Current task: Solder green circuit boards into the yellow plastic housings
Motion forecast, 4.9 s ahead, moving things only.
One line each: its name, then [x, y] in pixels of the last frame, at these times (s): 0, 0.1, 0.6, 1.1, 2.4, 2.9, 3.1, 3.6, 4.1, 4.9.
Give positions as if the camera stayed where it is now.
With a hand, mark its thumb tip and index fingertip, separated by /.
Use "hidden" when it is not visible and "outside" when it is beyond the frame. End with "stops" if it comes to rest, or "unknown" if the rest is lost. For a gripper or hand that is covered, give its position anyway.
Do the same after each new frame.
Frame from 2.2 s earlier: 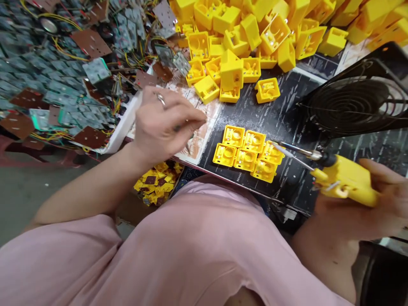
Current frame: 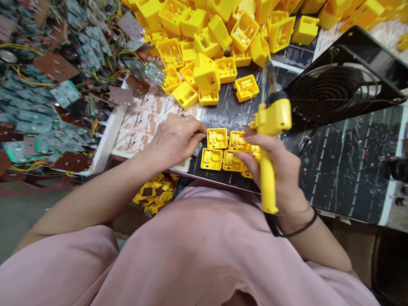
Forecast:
yellow soldering gun: [268, 132] [252, 131] [261, 136] [288, 179] hidden [292, 168] [299, 171] [301, 168] [297, 170] [298, 182]
green circuit board with wires: hidden hidden hidden hidden hidden hidden hidden [159, 151] [158, 150] [189, 157]
left hand: [200, 132]/[203, 134] [201, 133]/[204, 134] [204, 135]/[205, 138] [207, 143]/[207, 145] [210, 142]/[207, 145] [155, 67]/[150, 65] unknown
right hand: [235, 151]/[237, 143] [227, 150]/[224, 141] [226, 159]/[232, 144] [274, 181]/[287, 163] unknown

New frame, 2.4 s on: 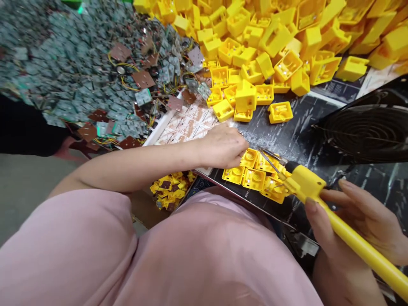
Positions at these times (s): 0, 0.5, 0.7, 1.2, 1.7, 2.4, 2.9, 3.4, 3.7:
yellow soldering gun: hidden [318, 198] [326, 203] [329, 200] [324, 202] [324, 214] [276, 214] [288, 215] [292, 213]
green circuit board with wires: hidden hidden hidden [191, 151] [188, 150] [214, 162] [218, 164] [219, 163] hidden
left hand: [235, 153]/[231, 155] [208, 86]/[203, 83] unknown

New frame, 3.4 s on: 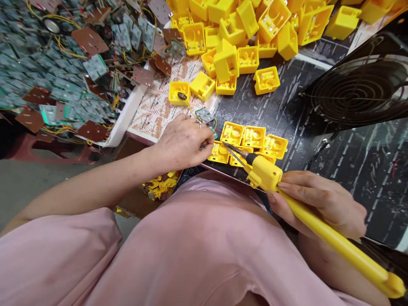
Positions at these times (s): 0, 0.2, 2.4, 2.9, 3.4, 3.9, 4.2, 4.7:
yellow soldering gun: [275, 187] [280, 185] hidden hidden [308, 179] [317, 178] [314, 180] [317, 174]
green circuit board with wires: [204, 116] [204, 116] [204, 116] [204, 116] [201, 113] [199, 110] [198, 110] [195, 110]
left hand: [208, 141]/[205, 145] [206, 141]/[203, 144] [211, 149]/[202, 155] [183, 104]/[184, 108] [207, 93]/[201, 95] [193, 108]/[194, 107] [209, 112]/[209, 112] [214, 93]/[209, 104]
right hand: [266, 190]/[271, 188] [269, 185]/[286, 167] unknown

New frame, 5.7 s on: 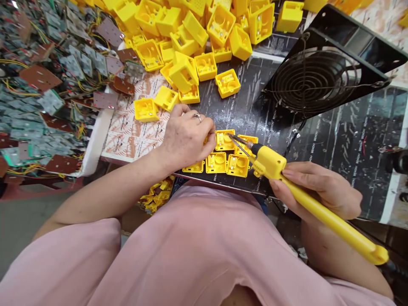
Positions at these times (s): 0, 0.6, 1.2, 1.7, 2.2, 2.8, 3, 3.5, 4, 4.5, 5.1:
yellow soldering gun: [280, 174] [266, 174] [270, 173] [277, 173] [282, 175] [277, 168] [287, 168] [294, 169] [297, 156] [289, 149] [285, 147]
green circuit board with wires: hidden hidden hidden hidden [208, 142] hidden hidden hidden hidden [193, 136] [193, 136]
brown-backed circuit board with wires: hidden hidden hidden hidden hidden hidden hidden hidden hidden [116, 50] [229, 154]
left hand: [210, 131]/[208, 133] [212, 132]/[209, 137] [211, 131]/[211, 135] [212, 131]/[211, 135] [213, 141]/[210, 145] [213, 142]/[208, 144] [214, 142]/[208, 143] [211, 140]/[208, 141] [216, 144]/[215, 141] [127, 29]/[117, 45] [213, 140]/[229, 140]
right hand: [265, 177]/[277, 177] [254, 182]/[264, 185] [257, 181]/[268, 182] [263, 179]/[272, 179] [272, 182]/[282, 184] [268, 182]/[279, 181] [280, 180]/[289, 181] [282, 175]/[293, 177] [271, 170]/[267, 155] [259, 158]/[254, 150] [238, 161]/[239, 166]

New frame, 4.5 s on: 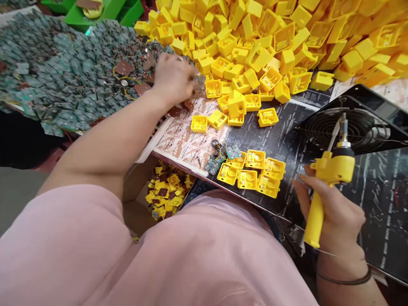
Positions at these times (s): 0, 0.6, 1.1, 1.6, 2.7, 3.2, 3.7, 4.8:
yellow soldering gun: [328, 177] [334, 171] [303, 192] [370, 224] [293, 220] [295, 221] [317, 218] [341, 219]
brown-backed circuit board with wires: [198, 82] [277, 170] [261, 180] hidden hidden hidden hidden hidden
left hand: [214, 74]/[198, 79] [264, 155]/[269, 159] [275, 163]/[270, 168] [237, 173]/[233, 177] [243, 170]/[234, 173] [241, 169]/[233, 173] [241, 168]/[232, 172] [237, 168]/[230, 173]
right hand: [292, 181]/[296, 171] [282, 177]/[295, 177] [271, 190]/[274, 195] outside/[392, 203] [278, 217]/[295, 227] [279, 216]/[294, 225] [298, 222]/[328, 210] [320, 262]/[367, 209]

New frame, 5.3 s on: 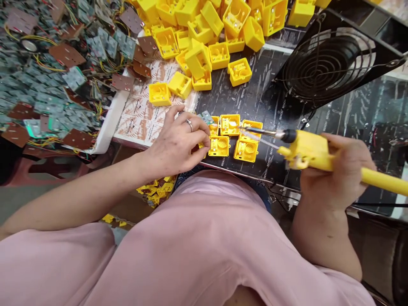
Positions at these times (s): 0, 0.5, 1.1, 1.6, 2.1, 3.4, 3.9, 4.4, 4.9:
yellow soldering gun: [317, 156] [271, 178] [266, 177] [305, 166] hidden [273, 94] [227, 54] [248, 78] [275, 64]
yellow plastic housing: [246, 150] [246, 150] [246, 150] [246, 150] hidden [237, 150] stops
green circuit board with wires: [205, 118] [205, 118] [205, 118] [205, 118] [205, 118] [234, 110] [200, 91] [216, 108] [230, 95]
brown-backed circuit board with wires: hidden hidden hidden hidden hidden hidden [187, 78] [164, 61] [138, 42]
left hand: [207, 142]/[204, 147] [208, 144]/[202, 149] [209, 143]/[202, 150] [210, 145]/[203, 150] [152, 74]/[152, 77] [211, 110]/[217, 112] [187, 70]/[187, 63] unknown
right hand: [352, 152]/[333, 140] [257, 185]/[271, 186] [263, 183]/[269, 189] [288, 185]/[293, 168] unknown

